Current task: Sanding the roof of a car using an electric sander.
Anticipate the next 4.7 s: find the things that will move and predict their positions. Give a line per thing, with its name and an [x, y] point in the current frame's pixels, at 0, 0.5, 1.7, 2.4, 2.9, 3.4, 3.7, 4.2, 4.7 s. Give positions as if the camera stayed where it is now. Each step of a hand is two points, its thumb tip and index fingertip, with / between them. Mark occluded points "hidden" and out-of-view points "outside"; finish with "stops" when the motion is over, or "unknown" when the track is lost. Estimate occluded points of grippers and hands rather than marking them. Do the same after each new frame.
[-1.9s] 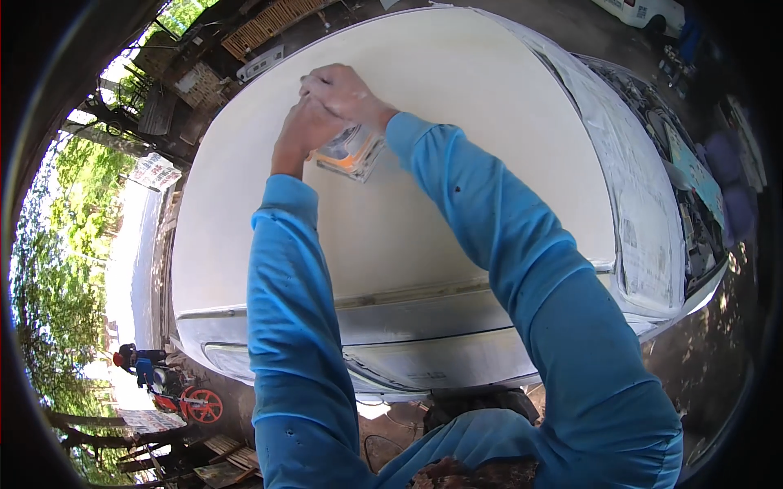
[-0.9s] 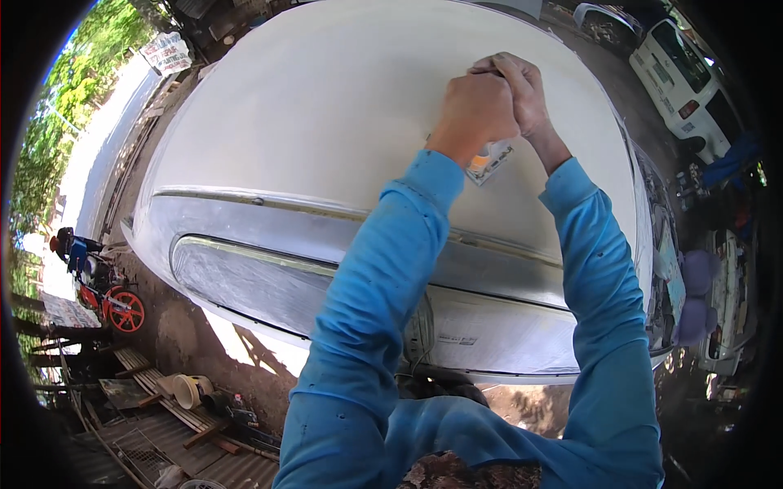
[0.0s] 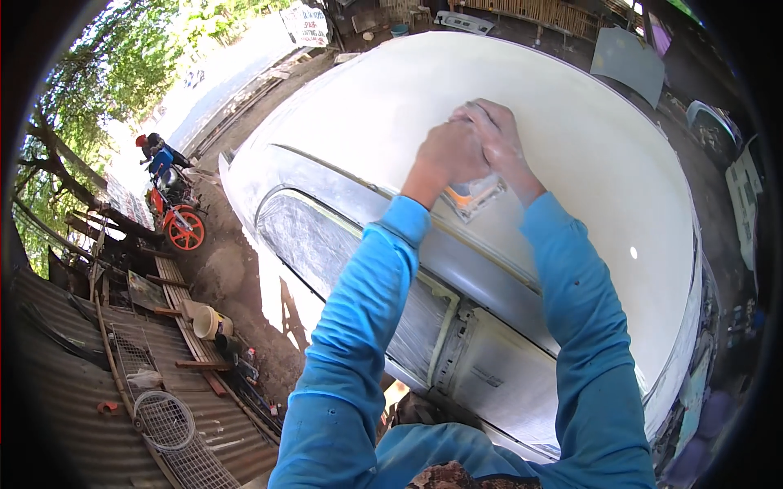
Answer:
orange and gray electric sander: [470, 192] [637, 334] [596, 313] [674, 273] [629, 237] [664, 281] [678, 304] [683, 209] [682, 252]
left hand: [481, 160]/[473, 150] [658, 318]/[659, 306] [611, 291]/[628, 272] [689, 270]/[690, 252] [642, 223]/[642, 203] [658, 351]/[667, 339] [693, 302]/[694, 288] [699, 206]/[698, 195] [699, 253]/[700, 242]
right hand: [468, 110]/[459, 120] [691, 287]/[676, 283] [643, 250]/[632, 250] [715, 238]/[703, 234] [662, 180]/[648, 181] [696, 328]/[687, 315] [721, 279]/[711, 270] [714, 179]/[706, 177] [719, 227]/[711, 224]

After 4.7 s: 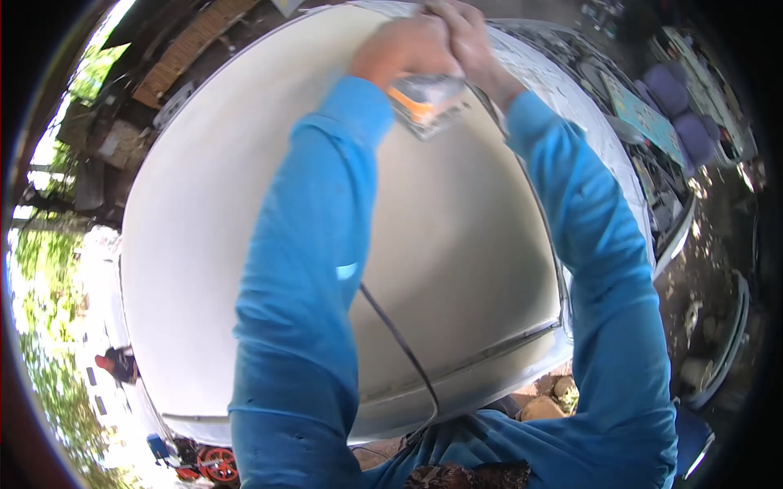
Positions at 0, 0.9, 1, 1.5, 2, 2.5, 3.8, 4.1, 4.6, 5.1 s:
orange and gray electric sander: [427, 100] [491, 194] [468, 166] [359, 62] [376, 130] [488, 316] [507, 308] [488, 183] [490, 177] [535, 282]
left hand: [447, 71]/[438, 54] [508, 172]/[502, 149] [479, 138]/[473, 115] [344, 41]/[338, 30] [391, 97]/[373, 76] [529, 277]/[513, 247] [526, 265]/[517, 237] [515, 147]/[497, 115] [515, 143]/[498, 120] [563, 248]/[552, 218]
right hand: [436, 5]/[424, 16] [522, 98]/[515, 65] [489, 68]/[477, 39] outside [366, 18]/[359, 38] [567, 207]/[527, 208] [558, 186]/[521, 189] [514, 62]/[486, 73] [523, 60]/[493, 68] [597, 169]/[562, 170]

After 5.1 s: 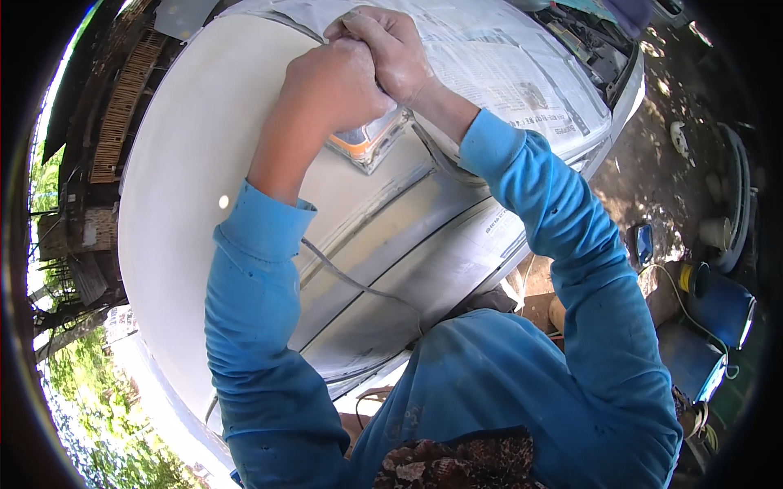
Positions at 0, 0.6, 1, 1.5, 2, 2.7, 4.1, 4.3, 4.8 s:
orange and gray electric sander: [366, 137] [348, 119] [298, 67] [278, 48] [333, 93] [299, 56] [243, 59] [230, 51] [240, 62]
left hand: [376, 96]/[356, 80] [356, 79]/[340, 64] [301, 37]/[291, 29] [281, 21]/[272, 15] [334, 59]/[330, 44] [303, 27]/[290, 21] [238, 37]/[228, 33] [222, 28]/[213, 25] [233, 37]/[224, 34]
right hand: [346, 19]/[331, 41] [334, 2]/[324, 26] outside/[276, 1] outside outside/[316, 12] outside [210, 4]/[211, 17] [196, 3]/[196, 13] [205, 10]/[207, 22]

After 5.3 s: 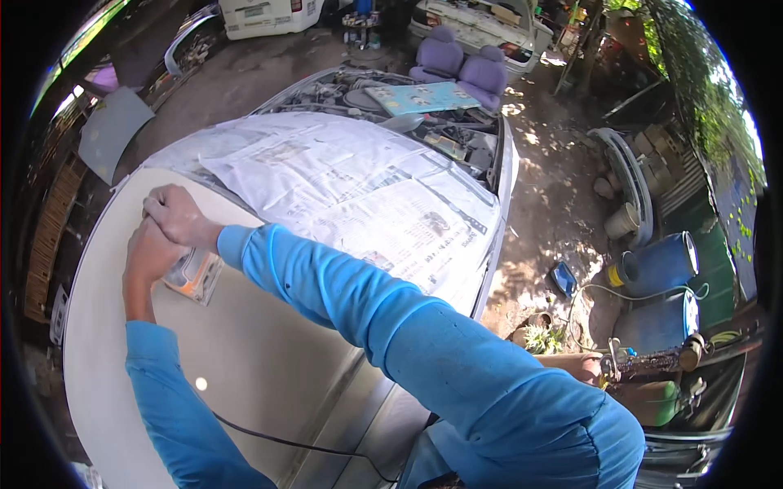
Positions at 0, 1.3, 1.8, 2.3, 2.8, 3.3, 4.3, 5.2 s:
orange and gray electric sander: [191, 271] [170, 288] [127, 368] [188, 436] [297, 345] [234, 282] [228, 470] [211, 333]
left hand: [184, 241]/[173, 223] [160, 261]/[147, 247] [110, 350]/[99, 336] [162, 412]/[151, 413] [284, 322]/[271, 309] [213, 267]/[203, 250] [197, 446]/[183, 445] [190, 304]/[181, 293]
right hand: [148, 205]/[153, 216] [124, 219]/[126, 235] [73, 335]/[80, 339] [111, 399]/[121, 404] [248, 255]/[242, 267] [176, 211]/[174, 222] [141, 442]/[154, 447] [143, 254]/[144, 273]

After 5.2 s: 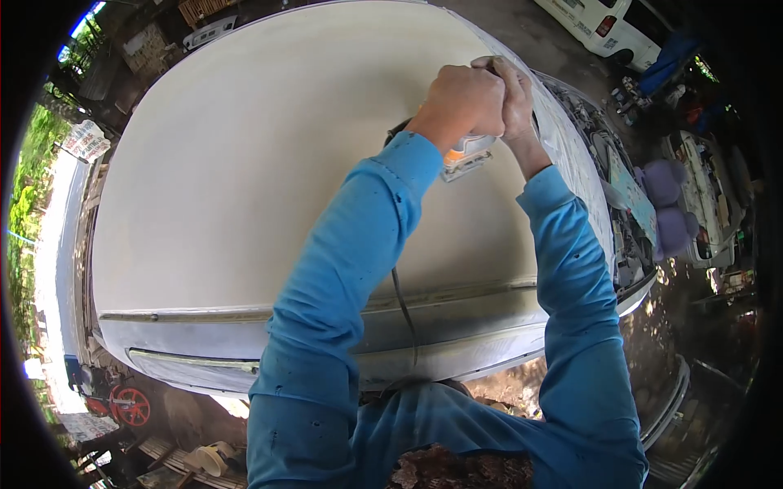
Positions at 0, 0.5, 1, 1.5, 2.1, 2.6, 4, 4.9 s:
orange and gray electric sander: [465, 153] [435, 261] [504, 200] [382, 147] [494, 220] [345, 157] [391, 215] [367, 90]
left hand: [484, 123]/[477, 109] [453, 214]/[454, 195] [527, 171]/[522, 153] [389, 121]/[380, 101] [511, 199]/[521, 175] [346, 136]/[350, 106] [383, 197]/[391, 163] [379, 68]/[372, 48]
right hand: [499, 61]/[477, 67] [469, 147]/[441, 157] [556, 119]/[529, 122] [381, 52]/[367, 68] [543, 200]/[550, 174] [569, 306]/[581, 294] [557, 307]/[566, 296] [563, 308]/[569, 296]

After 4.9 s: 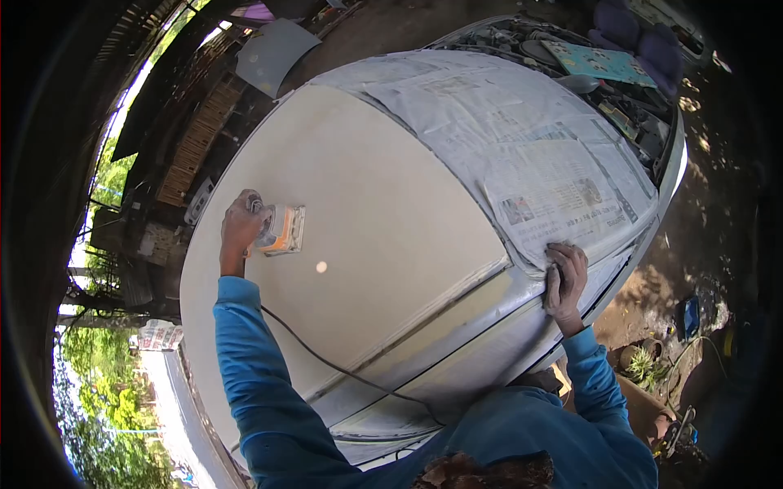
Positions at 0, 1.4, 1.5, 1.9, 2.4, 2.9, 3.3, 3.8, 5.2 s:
orange and gray electric sander: [275, 229] [264, 186] [246, 207] [217, 323] [225, 403] [229, 243] [293, 155] [293, 135] [326, 129]
left hand: [267, 211]/[256, 199] [257, 166]/[244, 151] [239, 186]/[226, 174] [204, 308]/[194, 301] [206, 389]/[201, 389] [219, 224]/[215, 225] [288, 129]/[282, 127] [288, 111]/[283, 109] [328, 105]/[321, 101]
right hand: [553, 268]/[553, 251] [572, 280]/[571, 258] [575, 280]/[574, 257] [571, 275]/[569, 255] [574, 271]/[568, 252] [576, 285]/[573, 264] [576, 288]/[574, 266] [577, 295]/[576, 274] [567, 291]/[566, 270]

